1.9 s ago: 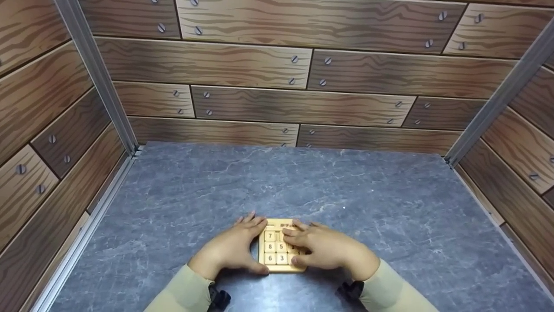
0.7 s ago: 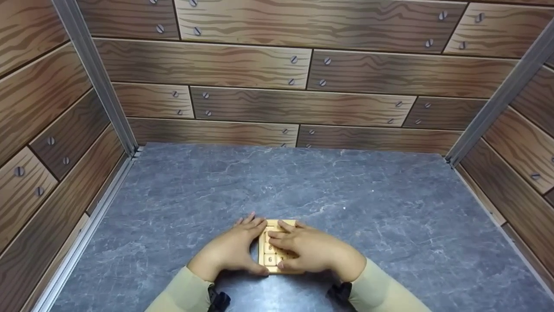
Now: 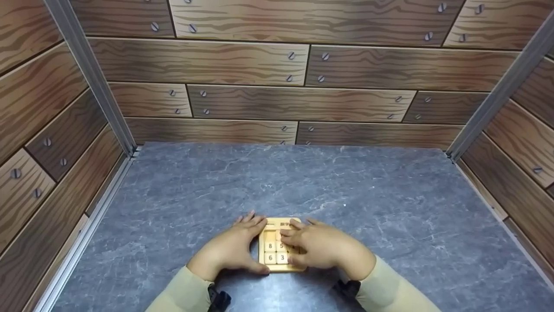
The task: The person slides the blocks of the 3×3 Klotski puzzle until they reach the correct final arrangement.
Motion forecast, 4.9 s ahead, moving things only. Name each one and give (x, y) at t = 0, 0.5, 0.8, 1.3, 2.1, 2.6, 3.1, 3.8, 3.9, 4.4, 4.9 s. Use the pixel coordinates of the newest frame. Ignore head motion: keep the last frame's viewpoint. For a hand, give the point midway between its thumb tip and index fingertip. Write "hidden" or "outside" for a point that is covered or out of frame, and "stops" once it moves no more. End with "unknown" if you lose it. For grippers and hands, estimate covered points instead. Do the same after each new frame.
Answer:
wooden tile number 8: (270, 246) (271, 246) (270, 240) (270, 235) stops
wooden tile number 6: (270, 257) (270, 257) (270, 257) (270, 257) (270, 257) (270, 246) stops
wooden tile number 3: (282, 257) (282, 257) (282, 257) (282, 257) (282, 257) (282, 257) (282, 257) (278, 258) (277, 258) (270, 258) (270, 257)
right hand: (290, 250) (282, 261) (283, 255) (283, 249) (285, 276) (285, 263) (297, 267) (296, 272) (294, 272) (291, 273) (306, 270)

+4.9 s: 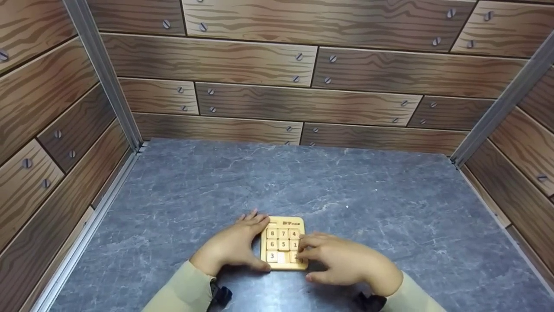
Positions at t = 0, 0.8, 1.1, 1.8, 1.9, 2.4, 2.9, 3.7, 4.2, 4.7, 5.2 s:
wooden tile number 8: (272, 233) (272, 233) (272, 233) (272, 233) (272, 233) (272, 233) (272, 233) (272, 233) (272, 233) (273, 233) (283, 233)
wooden tile number 2: (295, 257) (283, 256) stops
right hand: (307, 269) (300, 276) (303, 266) (306, 277) (304, 274) (304, 252) (304, 261) (292, 248) (300, 246) (286, 248) (293, 249)

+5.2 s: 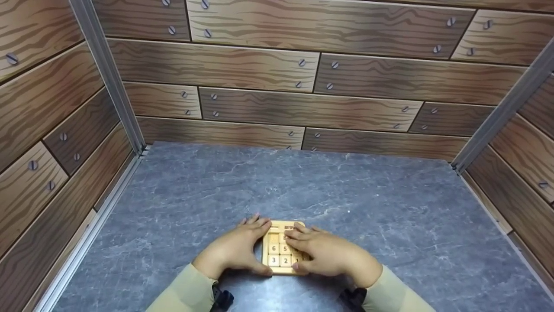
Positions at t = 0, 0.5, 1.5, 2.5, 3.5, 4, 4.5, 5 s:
wooden tile number 3: (274, 260) (274, 260) (274, 260) (274, 253) (274, 248) stops
wooden tile number 2: (286, 260) (286, 260) (286, 260) hidden (285, 260) (274, 260) stops
right hand: (295, 253) (293, 251) (287, 259) (287, 273) (299, 282) (292, 284) (312, 265) (311, 277)

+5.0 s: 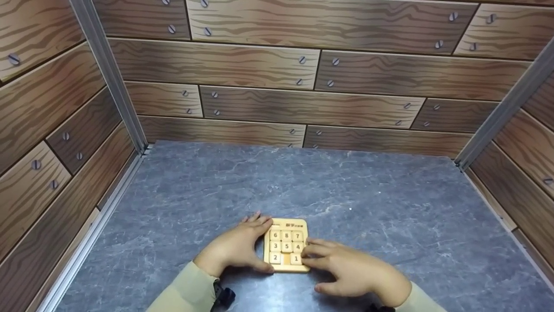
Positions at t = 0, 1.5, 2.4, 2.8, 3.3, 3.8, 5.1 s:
wooden tile number 7: (297, 236) (297, 236) (297, 245) (298, 247) (298, 247) (298, 247) hidden
wooden tile number 4: (298, 247) (298, 258) stops
right hand: (313, 274) (311, 274) (308, 263) (308, 263) (297, 251) (306, 250) (296, 252)

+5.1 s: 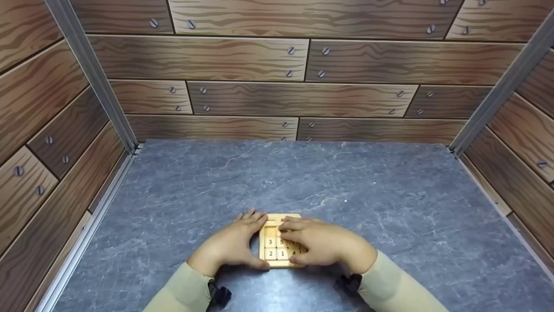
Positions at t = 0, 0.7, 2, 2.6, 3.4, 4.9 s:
wooden tile number 2: (270, 253) (270, 253) (270, 243) stops
wooden tile number 1: (282, 253) (282, 253) (282, 253) (282, 253) (271, 254) (271, 253)
right hand: (291, 247) (284, 250) (287, 259) (299, 263) (293, 273) (305, 262)

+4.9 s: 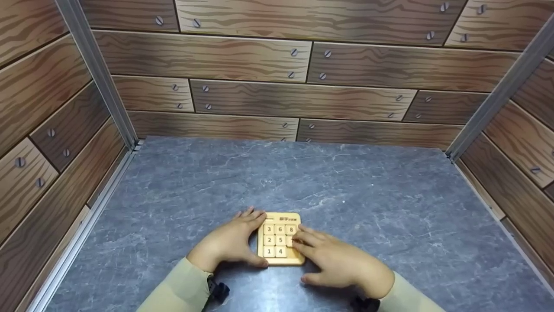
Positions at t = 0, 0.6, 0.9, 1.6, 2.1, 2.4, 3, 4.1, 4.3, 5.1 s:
wooden tile number 8: (291, 230) (291, 230) (291, 230) (291, 241) (292, 240) (292, 240) (292, 240) hidden hidden hidden
right hand: (303, 260) (302, 258) (302, 243) (304, 256) (290, 242) (292, 243) (298, 244) (289, 244) (289, 245) (282, 250)

